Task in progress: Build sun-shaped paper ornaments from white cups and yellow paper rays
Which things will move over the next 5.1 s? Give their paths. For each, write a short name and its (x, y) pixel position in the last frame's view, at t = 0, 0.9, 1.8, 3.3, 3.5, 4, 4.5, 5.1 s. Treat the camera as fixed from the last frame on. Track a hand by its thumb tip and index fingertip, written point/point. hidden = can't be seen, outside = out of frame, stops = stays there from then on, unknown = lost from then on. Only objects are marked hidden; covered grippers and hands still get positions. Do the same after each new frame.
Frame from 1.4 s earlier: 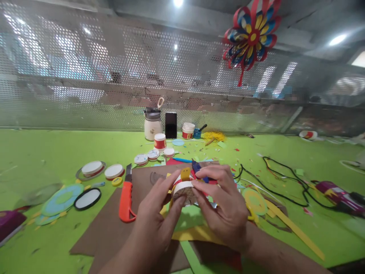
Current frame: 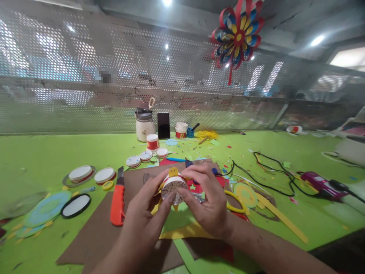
white and red paper cup ornament with yellow rays: (174, 189) (170, 181) (170, 182) (169, 186) (170, 197) (173, 206) (170, 202) (171, 200)
left hand: (175, 193)/(169, 172) (169, 183)/(173, 173) (173, 183)/(177, 177) (150, 190)/(163, 169) (152, 201)/(168, 170) (165, 217)/(176, 184) (164, 213)/(174, 180) (167, 210)/(174, 179)
right hand: (184, 189)/(182, 175) (178, 192)/(179, 168) (174, 193)/(176, 171) (179, 203)/(182, 167) (185, 205)/(177, 169) (189, 204)/(177, 179) (191, 196)/(183, 191) (193, 198)/(181, 190)

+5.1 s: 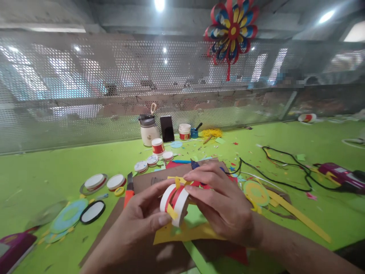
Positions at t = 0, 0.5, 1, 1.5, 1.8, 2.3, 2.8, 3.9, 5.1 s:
white and red paper cup ornament with yellow rays: (175, 203) (175, 200) (177, 196) (177, 194) (176, 192) (175, 193) (176, 195) (173, 199) (175, 198)
left hand: (171, 214)/(177, 182) (171, 206)/(177, 180) (176, 202)/(179, 177) (169, 207)/(168, 174) (183, 201)/(178, 175) (178, 198)/(177, 176) (175, 217)/(178, 189) unknown
right hand: (197, 200)/(183, 194) (197, 194)/(184, 190) (197, 192)/(184, 189) (195, 190)/(182, 187) (194, 194)/(183, 189) (192, 199)/(181, 194) (192, 197)/(183, 190) (173, 217)/(177, 189) (172, 214)/(177, 184)

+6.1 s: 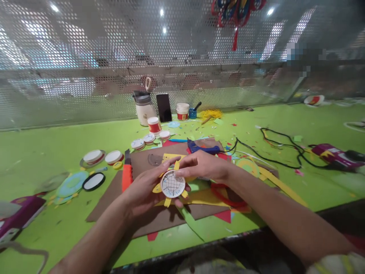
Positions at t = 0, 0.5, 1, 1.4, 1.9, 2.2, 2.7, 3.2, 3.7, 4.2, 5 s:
white and red paper cup ornament with yellow rays: (173, 183) (167, 159) (171, 169) (171, 170) (171, 168) (169, 167) (169, 167) (170, 168) (174, 162) (175, 161) (168, 168)
left hand: (172, 163)/(182, 161) (165, 159)/(171, 151) unknown
right hand: (175, 176)/(177, 179) (174, 154)/(176, 157) (169, 161)/(171, 154) (174, 154)/(175, 157) (177, 149)/(175, 151) (177, 146)/(175, 150) (179, 149)/(174, 150) (170, 162)/(172, 146) (176, 153)/(176, 147) (177, 152)/(176, 148) (170, 163)/(171, 147)

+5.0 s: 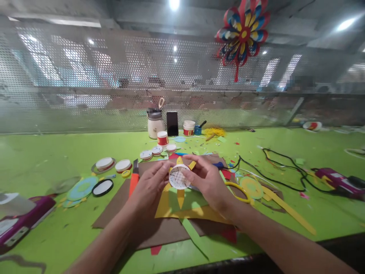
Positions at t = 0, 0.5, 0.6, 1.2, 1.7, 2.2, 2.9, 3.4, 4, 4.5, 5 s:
white and red paper cup ornament with yellow rays: (180, 177) (179, 179) (178, 178) (181, 174) (172, 166) (173, 167) (172, 166) (172, 167) (180, 171) (176, 169) (175, 172)
left hand: (174, 165)/(180, 163) (175, 166)/(179, 166) (175, 166)/(178, 166) (180, 172)/(182, 171) (172, 167)/(174, 164) (176, 168)/(175, 167) (172, 166)/(173, 166) (173, 167)/(173, 165) (181, 172)/(179, 173) (178, 170)/(179, 166) (177, 171)/(175, 171)
right hand: (182, 171)/(182, 158) (182, 174)/(182, 160) (182, 174)/(182, 160) (184, 166)/(184, 158) (187, 163)/(185, 175) (183, 172)/(186, 180) (187, 166)/(185, 174) (182, 174)/(183, 177) (188, 163)/(185, 168) (195, 155)/(189, 167) (191, 163)/(191, 161)

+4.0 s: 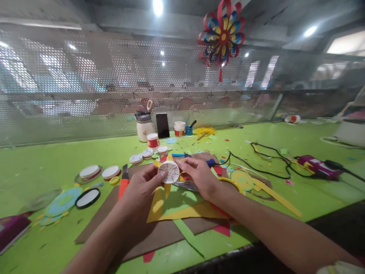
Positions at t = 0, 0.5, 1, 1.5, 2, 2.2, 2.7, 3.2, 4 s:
white and red paper cup ornament with yellow rays: (169, 172) (165, 170) (165, 173) (170, 176) (173, 171) (173, 171) (162, 162) (151, 156) (153, 156)
left hand: (171, 173)/(168, 174) (167, 171)/(168, 167) (167, 172)/(165, 173) (171, 176)/(173, 169) (160, 165)/(169, 170) (168, 175)/(172, 169) (160, 167)/(162, 162) (148, 163)/(146, 157) (151, 164)/(150, 159)
right hand: (176, 162)/(174, 168) (184, 153)/(179, 167) (181, 162)/(180, 161) (173, 171)/(174, 157) (176, 164)/(178, 158) (175, 166)/(178, 159) (177, 160)/(173, 166) (171, 172)/(170, 174) (167, 158)/(169, 161)

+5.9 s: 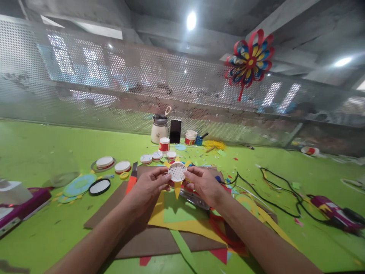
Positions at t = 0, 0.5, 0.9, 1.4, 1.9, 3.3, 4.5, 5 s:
white and red paper cup ornament with yellow rays: (177, 172) (175, 176) (183, 189) (184, 188) (185, 188) (179, 180) (170, 173) (164, 170)
yellow paper sheet: (182, 223) (182, 223) (182, 223) (182, 223) (182, 223) (182, 223) (188, 215) (187, 220)
left hand: (173, 176)/(175, 172) (175, 178)/(175, 175) (182, 187)/(184, 181) (185, 187)/(182, 184) (186, 186)/(185, 183) (181, 181)/(179, 176) (171, 174)/(170, 173) (165, 170)/(163, 169)
right hand: (184, 173)/(183, 174) (185, 172)/(183, 172) (188, 175)/(189, 178) (190, 171)/(191, 175) (190, 168)/(192, 172) (196, 160)/(197, 173) (168, 192)/(174, 199) (170, 188)/(173, 197)

